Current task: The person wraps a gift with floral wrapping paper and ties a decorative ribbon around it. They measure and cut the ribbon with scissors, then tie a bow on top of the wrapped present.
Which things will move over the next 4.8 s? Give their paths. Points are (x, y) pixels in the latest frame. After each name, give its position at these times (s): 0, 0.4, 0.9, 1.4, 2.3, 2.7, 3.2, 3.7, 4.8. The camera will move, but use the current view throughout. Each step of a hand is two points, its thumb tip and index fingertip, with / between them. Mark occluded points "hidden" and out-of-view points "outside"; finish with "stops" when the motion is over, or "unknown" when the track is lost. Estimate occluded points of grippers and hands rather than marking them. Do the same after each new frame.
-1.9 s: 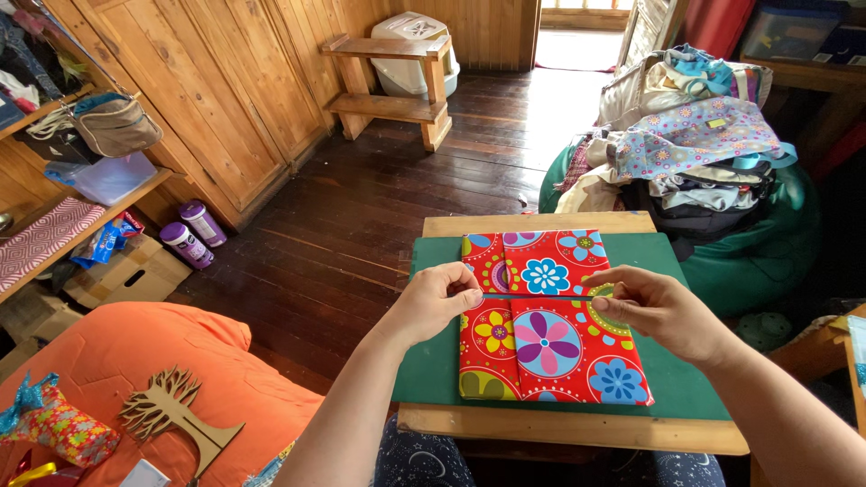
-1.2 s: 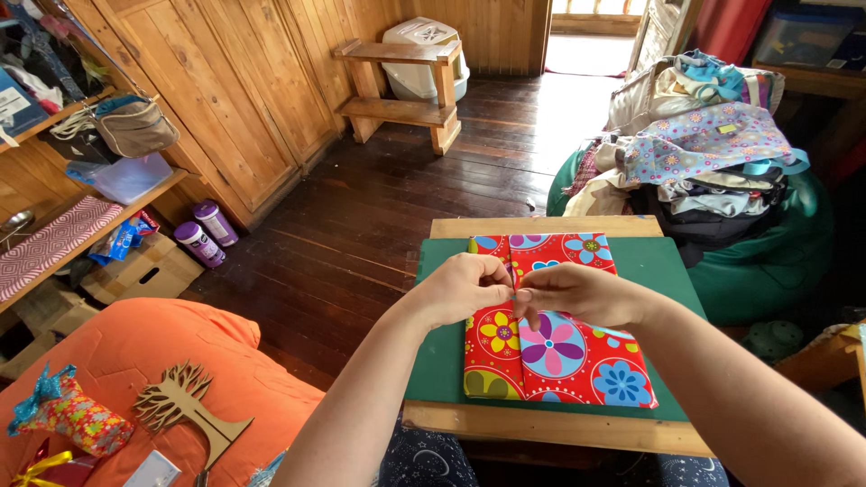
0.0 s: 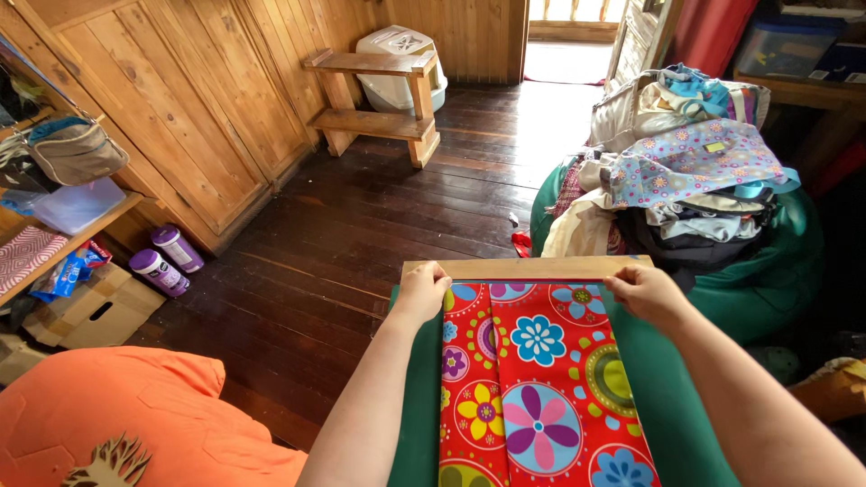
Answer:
blue and pink ribbon strands: (528, 280) (524, 275) (536, 344) stops
left hand: (450, 277)/(443, 279) (447, 271)/(440, 275) (444, 333)/(440, 341) (446, 336)/(444, 341) (430, 337)/(429, 350) (429, 334)/(426, 339) (425, 342)/(426, 346) (433, 350)/(429, 356) (438, 349)/(433, 348)
right hand: (604, 279)/(604, 288) (598, 270)/(603, 280) (632, 339)/(630, 352) (627, 332)/(627, 343) (633, 347)/(633, 351) (633, 341)/(634, 341) (637, 336)/(638, 332) (634, 336)/(637, 341) (619, 341)/(630, 348)

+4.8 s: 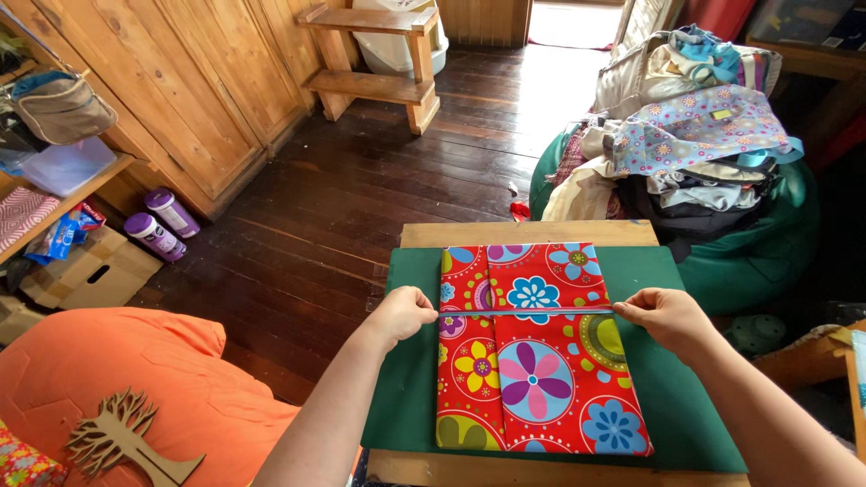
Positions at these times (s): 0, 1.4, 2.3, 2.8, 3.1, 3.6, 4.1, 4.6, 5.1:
gift wrapped in red floral paper: (534, 338) (534, 302) (619, 439) (575, 421) (579, 431) stops
blue and pink ribbon strands: (528, 311) (534, 280) (557, 381) (570, 379) (607, 382) (576, 342) (623, 369) (592, 335) (633, 385)
left hand: (436, 313)/(430, 313) (421, 263)/(423, 263) (422, 395)/(437, 383) (460, 431)/(463, 427) (510, 352)/(499, 340) (575, 270)/(583, 249) (611, 336)/(611, 334) (536, 268)/(541, 281) (533, 214)/(544, 227)
right hand: (616, 306)/(626, 313) (648, 279)/(626, 275) (732, 424)/(747, 425) (672, 455)/(669, 447) (575, 369)/(574, 363) (546, 294)/(548, 303) (575, 276)/(568, 306) (704, 285)/(671, 301) outside/(814, 411)

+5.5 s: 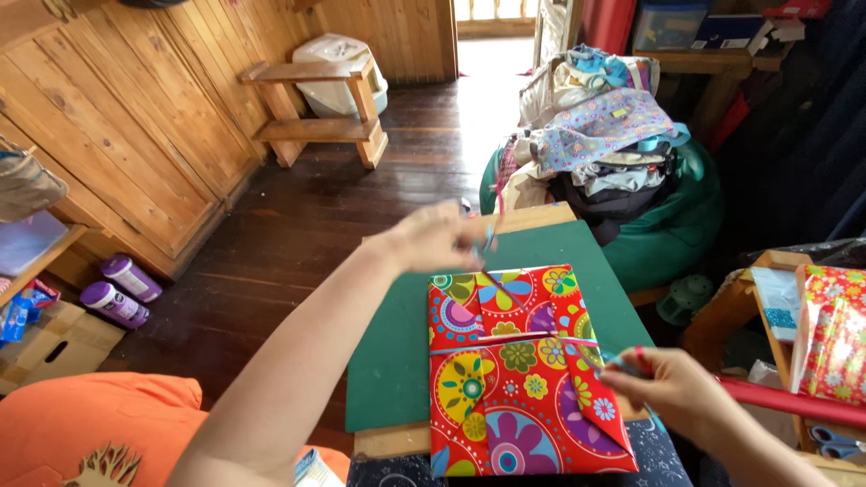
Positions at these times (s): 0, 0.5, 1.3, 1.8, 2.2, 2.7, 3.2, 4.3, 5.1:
gift wrapped in red floral paper: (521, 365) (521, 365) (509, 372) (508, 362) (512, 352) (494, 281) (498, 350) stops
blue and pink ribbon strands: (541, 335) (519, 348) (513, 345) (511, 336) (504, 317) (496, 267) (493, 343) (451, 334) (491, 345)
left hand: (478, 269)/(484, 251) (477, 283)/(476, 278) (493, 272)/(498, 270) (502, 267)/(507, 262) (490, 241)/(489, 243) (400, 217)/(403, 221) (399, 289)/(404, 297) (498, 332)/(508, 334) (496, 348)/(506, 356)
right hand: (604, 371)/(603, 373) (522, 458)/(510, 470) (544, 478)/outside (556, 468)/(557, 468) (563, 439)/(566, 437) (599, 355)/(595, 328) (597, 453)/(553, 408) (409, 247)/(408, 262) (516, 361)/(482, 338)

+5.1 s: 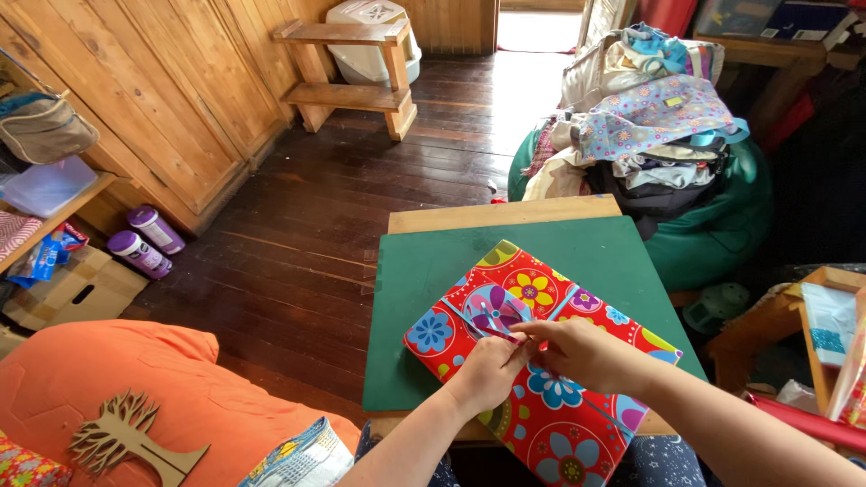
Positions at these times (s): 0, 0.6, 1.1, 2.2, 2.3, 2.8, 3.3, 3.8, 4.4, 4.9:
gift wrapped in red floral paper: (544, 352) (544, 352) (544, 352) (544, 352) (544, 352) (544, 352) (544, 352) (529, 341) (562, 338) (568, 348)
blue and pink ribbon strands: (525, 340) (531, 342) (522, 354) (521, 341) (524, 336) (518, 348) (520, 346) (515, 336) (537, 320) (547, 326)
left hand: (531, 344)/(539, 352) (525, 346)/(513, 343) (518, 351)/(502, 354) (517, 361)/(515, 360) (516, 361)/(517, 358) (511, 391)/(520, 366) (511, 386)/(512, 376) (494, 360)/(493, 358) (499, 313)/(500, 309) (514, 368)/(509, 361)
right hand: (551, 360)/(514, 331) (556, 353)/(554, 354) (514, 397)/(527, 401) (521, 348)/(514, 340) (526, 347)/(519, 336) (523, 334)/(533, 330) (525, 332)/(537, 325) (530, 322)/(541, 321) (550, 305)/(561, 301) (559, 310)/(574, 312)

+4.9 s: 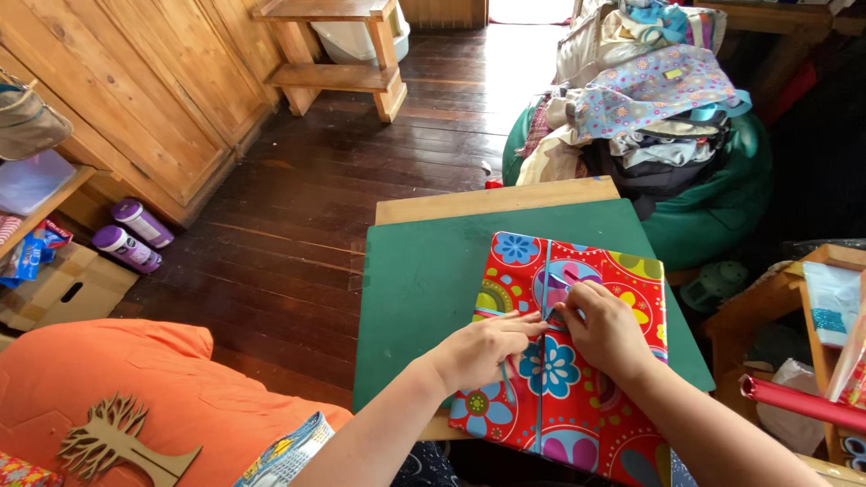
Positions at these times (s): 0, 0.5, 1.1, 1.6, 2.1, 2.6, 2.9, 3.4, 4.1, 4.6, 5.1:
left hand: (512, 369)/(506, 363) (525, 373)/(533, 351) (524, 363)/(527, 346) (531, 360)/(532, 352) (517, 356)/(515, 352) (518, 353)/(525, 347) (455, 287)/(430, 304) (552, 471)/(524, 381) (522, 463)/(523, 394) (517, 445)/(509, 377) (527, 329)/(520, 313)
right hand: (558, 308)/(574, 309) (559, 307)/(573, 308) (574, 334)/(597, 334) (550, 323)/(559, 306) (546, 330)/(579, 332) (547, 330)/(575, 333) (549, 333)/(573, 336) (547, 330)/(573, 330) stops

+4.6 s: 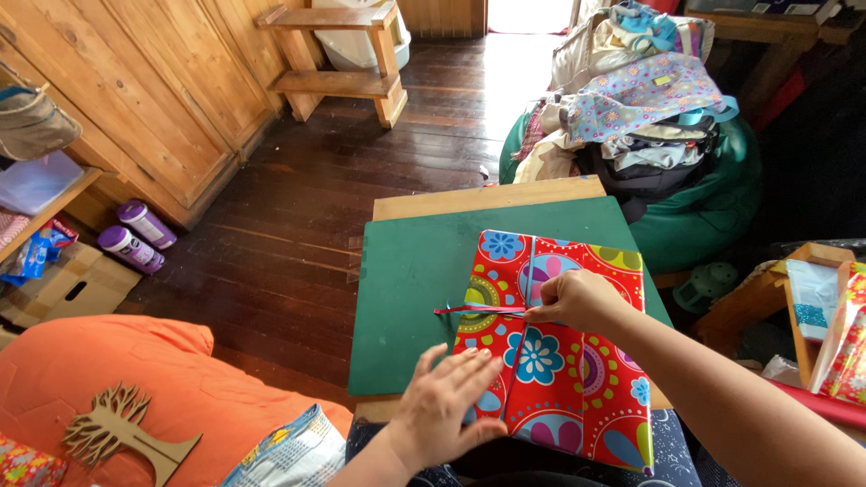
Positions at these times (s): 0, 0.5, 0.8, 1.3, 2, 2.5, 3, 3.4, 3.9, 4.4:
left hand: (501, 426)/(494, 361) (515, 319)/(508, 305) (511, 308)/(511, 298) (513, 316)/(510, 315) (499, 319)/(490, 319) (501, 305)/(493, 309) (503, 293)/(497, 293) (499, 294)/(496, 294) (501, 293)/(496, 293) (503, 287)/(497, 289)
right hand: (527, 319)/(561, 317) (528, 322)/(564, 320) (527, 320)/(562, 319) (536, 322)/(543, 320) (528, 328)/(539, 328) (529, 324)/(548, 331) (531, 303)/(543, 313) (533, 305)/(544, 310) (530, 311)/(536, 304) (537, 321)/(529, 306)

